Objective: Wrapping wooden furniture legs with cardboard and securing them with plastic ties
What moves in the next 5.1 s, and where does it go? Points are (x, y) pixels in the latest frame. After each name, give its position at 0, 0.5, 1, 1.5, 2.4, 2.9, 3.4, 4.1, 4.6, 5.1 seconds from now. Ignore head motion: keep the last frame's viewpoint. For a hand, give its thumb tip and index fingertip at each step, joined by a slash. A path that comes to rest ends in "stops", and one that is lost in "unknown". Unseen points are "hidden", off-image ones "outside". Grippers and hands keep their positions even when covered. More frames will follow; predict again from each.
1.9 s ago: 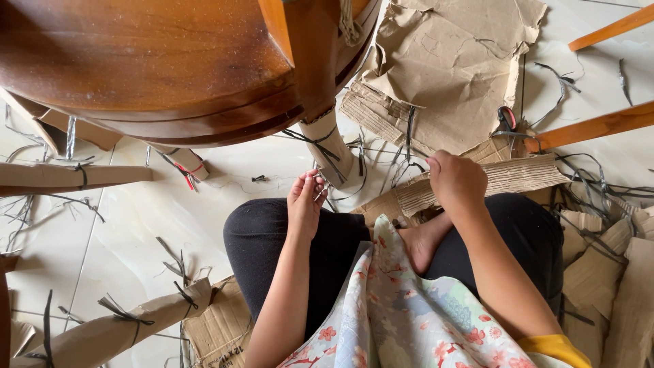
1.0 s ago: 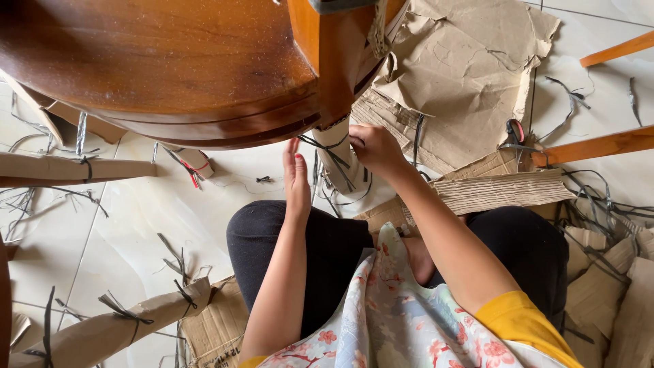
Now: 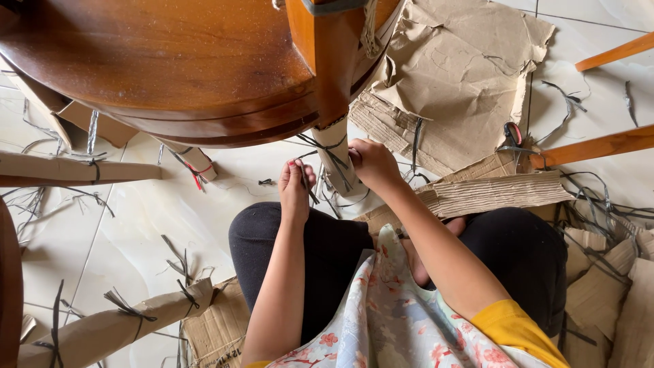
dark grey plastic tie: (308, 169) (348, 155) (356, 166) (342, 192) (345, 197) (363, 195) (359, 190) (358, 188) (345, 184) (351, 187)
left hand: (291, 161)/(301, 163) (326, 170)/(325, 172) (321, 174)/(325, 189) (342, 192)/(333, 201) (366, 221)/(354, 227) (356, 217)/(353, 221) (341, 177)/(344, 181) (345, 183)/(350, 180) (341, 176)/(342, 176) (346, 179)/(358, 179)
right hand: (350, 152)/(347, 152) (356, 163)/(354, 161) (363, 177)/(360, 174) (348, 201)/(350, 199) (348, 200)/(352, 200) (354, 179)/(356, 199) (353, 181)/(355, 201) (359, 181)/(360, 202) (341, 194)/(348, 206) (341, 196)/(357, 210)

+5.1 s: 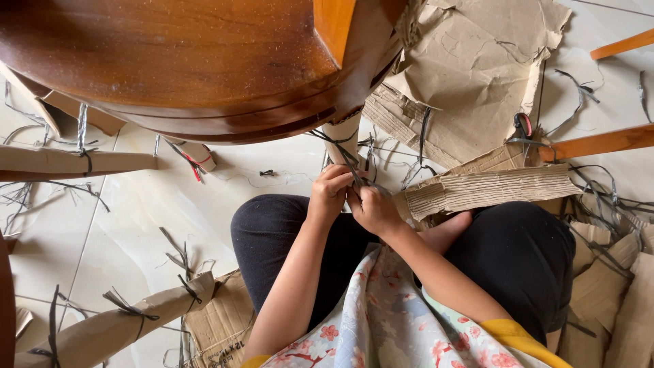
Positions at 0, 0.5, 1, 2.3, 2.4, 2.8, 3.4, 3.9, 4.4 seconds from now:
dark grey plastic tie: (357, 181) (356, 180) (354, 175) (342, 174) (342, 174) (343, 174) (343, 176) stops
left hand: (352, 173)/(365, 173) (350, 180)/(362, 178) (349, 176)/(354, 174) (334, 171)/(343, 183) (333, 171)/(342, 183) (337, 172)/(343, 169) (338, 168)/(344, 164) (337, 169)/(341, 171) (338, 168)/(339, 173)
right hand: (345, 190)/(361, 204) (342, 185)/(353, 192) (359, 178)/(359, 168) (345, 179)/(354, 174) (347, 177)/(352, 174) (345, 181)/(349, 168) (343, 183)/(350, 187) (345, 185)/(349, 193) (346, 189)/(349, 195)

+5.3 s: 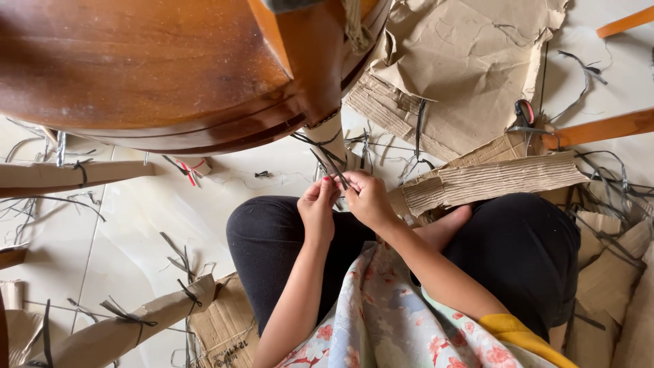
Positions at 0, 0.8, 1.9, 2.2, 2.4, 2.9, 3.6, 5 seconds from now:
dark grey plastic tie: (333, 177) (322, 179) (337, 164) (340, 163) (340, 163) (340, 167) (340, 174) (340, 178)
left hand: (328, 175)/(334, 175) (295, 171)/(306, 169) (333, 173)/(329, 173) (332, 171)/(324, 172) (332, 173)/(325, 173) (332, 170)/(333, 170) (339, 169)/(336, 164) (342, 172)/(335, 167)
right hand: (339, 181)/(332, 178) (333, 201)/(338, 201) (359, 165)/(351, 166) (357, 168)/(357, 172) (355, 172)/(358, 175) (358, 178)/(362, 183) (349, 196)/(356, 204) (338, 188)/(343, 192)

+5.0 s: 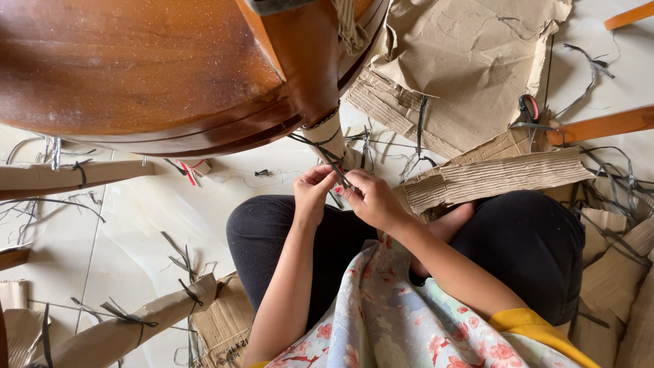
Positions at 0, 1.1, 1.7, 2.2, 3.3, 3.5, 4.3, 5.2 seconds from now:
right hand: (338, 186)/(343, 190) (344, 171)/(345, 168) (340, 171)/(343, 166) stops

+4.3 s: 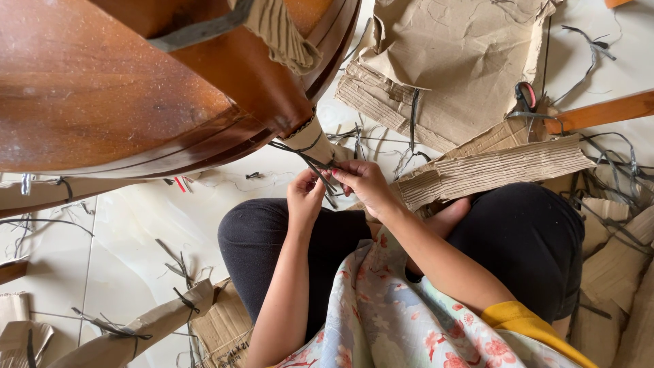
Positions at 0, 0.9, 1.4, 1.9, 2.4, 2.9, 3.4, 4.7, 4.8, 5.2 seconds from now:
left hand: (328, 171)/(328, 176) (326, 174)/(326, 178) (324, 181)/(322, 172) (325, 180)/(322, 174) (304, 174)/(307, 175) (304, 173)/(306, 175) (329, 171)/(327, 170) (352, 206)/(346, 203) (353, 212)/(347, 211) (367, 219)/(369, 213)
right hand: (330, 169)/(330, 167) (329, 172)/(329, 168) (328, 180)/(326, 177) (330, 182)/(328, 175) (332, 176)/(334, 173) (336, 168)/(338, 170) (333, 175)/(331, 170) (383, 171)/(377, 158) (390, 196)/(385, 182) (423, 239)/(419, 224)

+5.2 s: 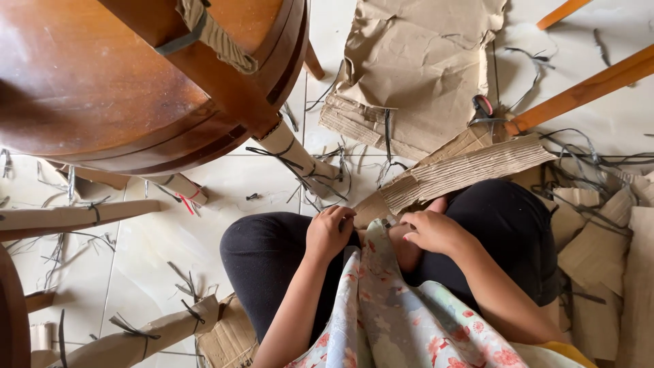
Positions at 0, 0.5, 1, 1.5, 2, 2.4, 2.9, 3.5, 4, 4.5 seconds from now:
round-seat wooden chair: (151, 74) (151, 74) (151, 74) (61, 43) (36, 59) (23, 61) (79, 81) (98, 96) (172, 90) (199, 114)
left hand: (352, 222)/(353, 216) (271, 213)/(240, 199) (256, 166)/(169, 166) (243, 156)/(153, 153) (158, 188)/(45, 182) (112, 204)/(41, 213) (282, 225)/(252, 210) (291, 210)/(302, 205) (290, 230)/(302, 219) (274, 251)/(241, 244)
right hand: (407, 237)/(402, 225) (336, 169)/(334, 150) (310, 90)/(310, 70) (278, 68)/(277, 69) (202, 142)/(216, 120) (164, 179)/(179, 158) (279, 115)/(294, 92) (284, 101)/(289, 94) (320, 153)/(336, 131) (323, 194)/(342, 168)

